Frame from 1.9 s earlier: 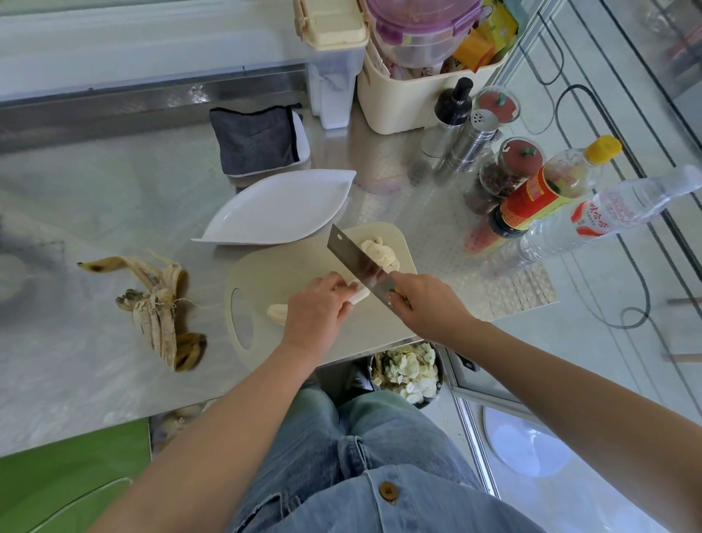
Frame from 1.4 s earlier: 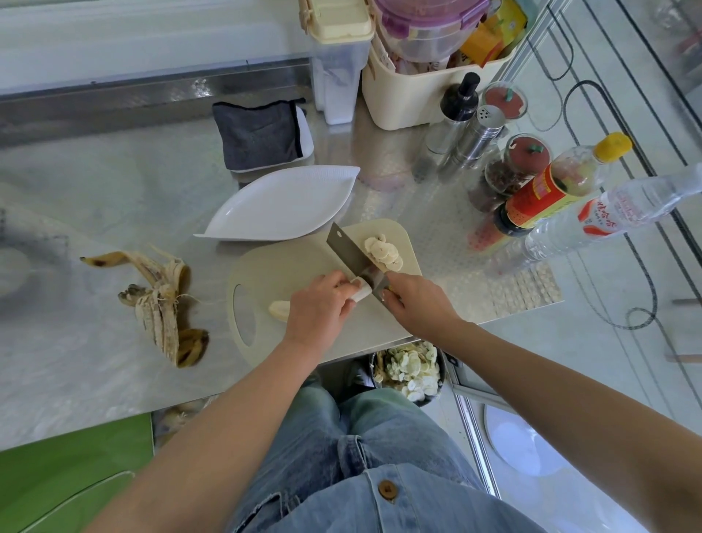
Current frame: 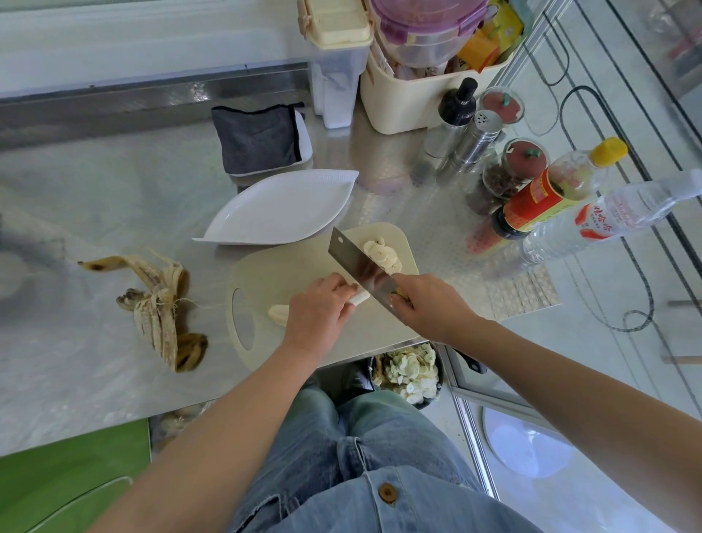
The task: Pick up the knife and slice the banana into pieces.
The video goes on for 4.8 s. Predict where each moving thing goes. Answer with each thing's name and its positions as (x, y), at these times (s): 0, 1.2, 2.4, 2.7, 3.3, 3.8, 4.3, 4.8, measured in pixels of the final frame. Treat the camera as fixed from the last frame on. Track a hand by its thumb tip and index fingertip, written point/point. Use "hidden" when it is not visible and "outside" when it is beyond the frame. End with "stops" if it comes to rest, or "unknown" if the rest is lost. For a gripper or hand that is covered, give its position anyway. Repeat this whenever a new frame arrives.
steel cleaver knife: (369, 274) (363, 274) (352, 272) (361, 271) (351, 273) (361, 274) (352, 273) (360, 272)
right hand: (396, 291)/(395, 292) (387, 292)/(390, 295) (377, 296)/(381, 298) (385, 291)/(385, 293) (375, 296)/(380, 300) (385, 295)/(392, 300) (378, 299)/(384, 303) (386, 293)/(391, 299)

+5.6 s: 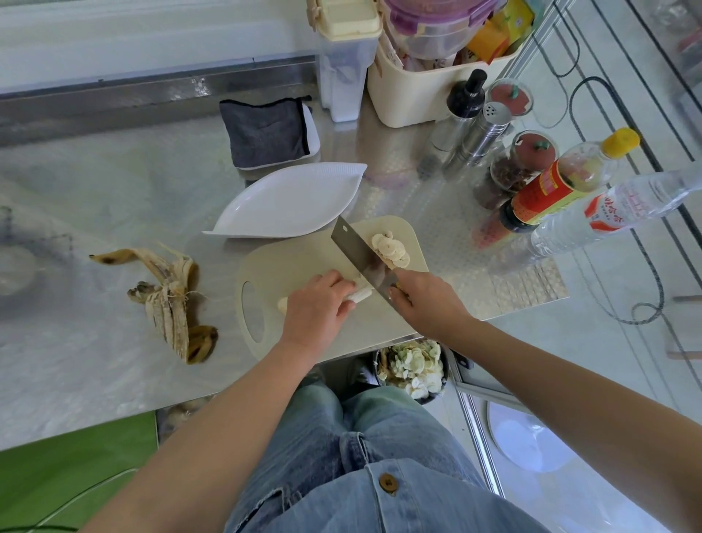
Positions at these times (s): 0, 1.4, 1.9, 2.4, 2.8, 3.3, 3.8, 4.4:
steel cleaver knife: (370, 263) (368, 270) (360, 271) (368, 273) (359, 271) (364, 267) (358, 272) (364, 272)
right hand: (394, 286)/(400, 292) (394, 291)/(403, 296) (383, 295)/(389, 299) (391, 293)/(401, 298) (382, 294)/(391, 299) (388, 289)/(396, 295) (379, 296)/(386, 301) (389, 295)/(399, 300)

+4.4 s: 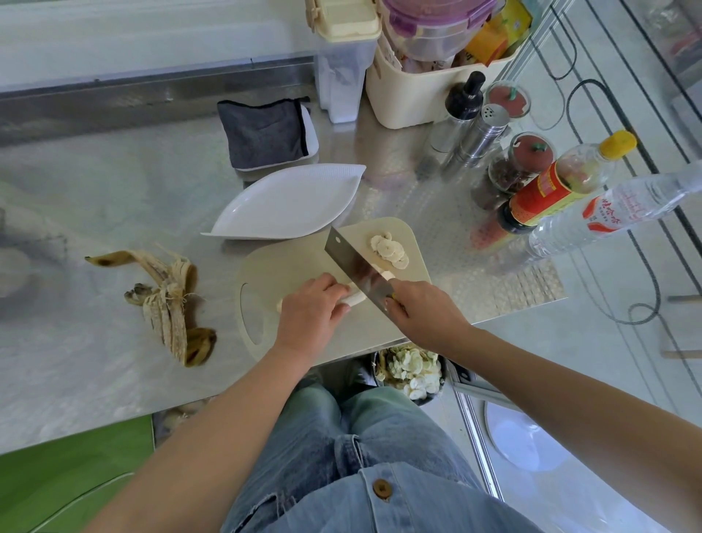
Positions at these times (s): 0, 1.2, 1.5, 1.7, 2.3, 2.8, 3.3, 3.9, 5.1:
steel cleaver knife: (364, 274) (359, 275) (359, 276) (353, 275) (358, 276) (352, 276) (358, 278) (347, 275) (354, 276)
peeled banana: (352, 297) (349, 299) (348, 299) (347, 299) (348, 298) (346, 299) (346, 300) (341, 300) (339, 302)
left hand: (344, 309)/(344, 295) (339, 313)/(340, 295) (339, 313)/(340, 296) (339, 313)/(340, 296) (339, 313)/(340, 295) (339, 314)/(339, 296) (340, 314)/(339, 298) (338, 314)/(336, 292) (330, 317)/(328, 300)
right hand: (389, 296)/(400, 301) (384, 296)/(393, 302) (383, 297)/(393, 304) (377, 299)/(385, 305) (383, 298)/(394, 304) (375, 301)/(381, 308) (380, 299)/(392, 306) (372, 299)/(379, 306) (378, 300)/(390, 307)

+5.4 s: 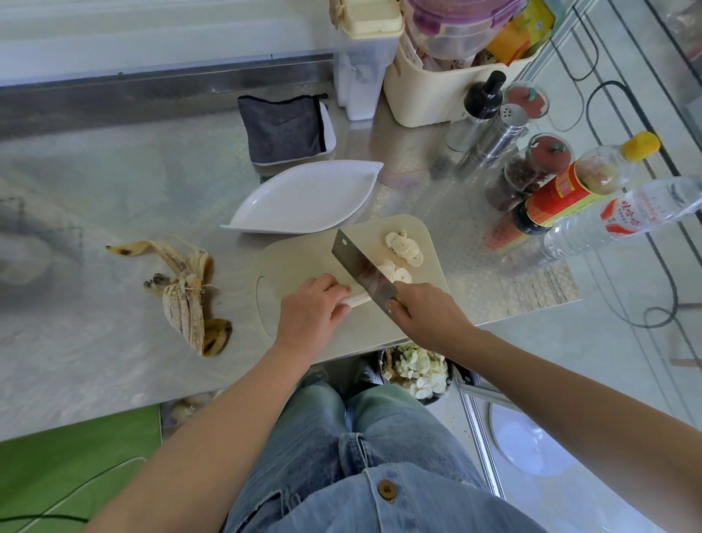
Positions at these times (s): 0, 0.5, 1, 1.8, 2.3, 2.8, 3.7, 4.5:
steel cleaver knife: (370, 276) (364, 270) (369, 277) (366, 273) (356, 269) (365, 273) (351, 272) (365, 277)
right hand: (392, 297)/(402, 304) (387, 293)/(392, 300) (391, 298)/(401, 306) (389, 298)/(398, 305) (378, 294)/(382, 300) (389, 298)/(397, 305) (374, 296)/(379, 303) (387, 300)/(399, 308)

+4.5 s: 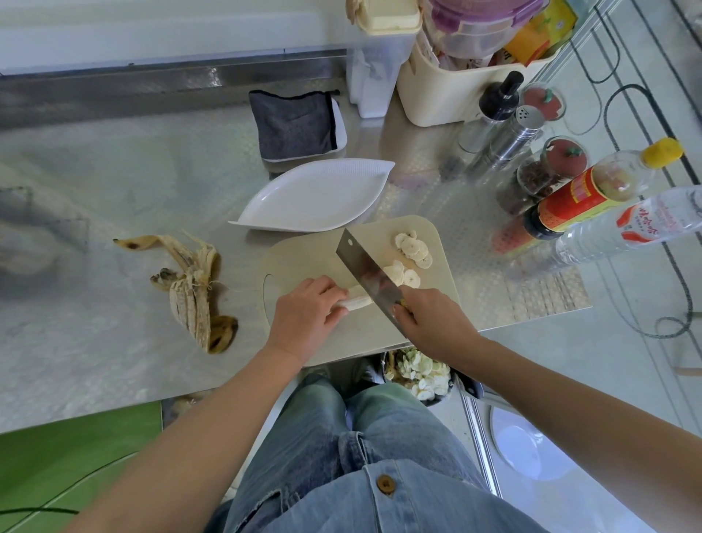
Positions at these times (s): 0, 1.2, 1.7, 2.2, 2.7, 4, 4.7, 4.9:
steel cleaver knife: (374, 278) (357, 274) (372, 277) (365, 279) (366, 270) (369, 278) (365, 281) (359, 280)
right hand: (396, 301)/(408, 310) (381, 301)/(382, 307) (394, 299)/(405, 309) (388, 303)/(396, 312) (390, 296)/(392, 303) (391, 303)/(399, 312) (389, 306)/(398, 316) (383, 306)/(388, 314)

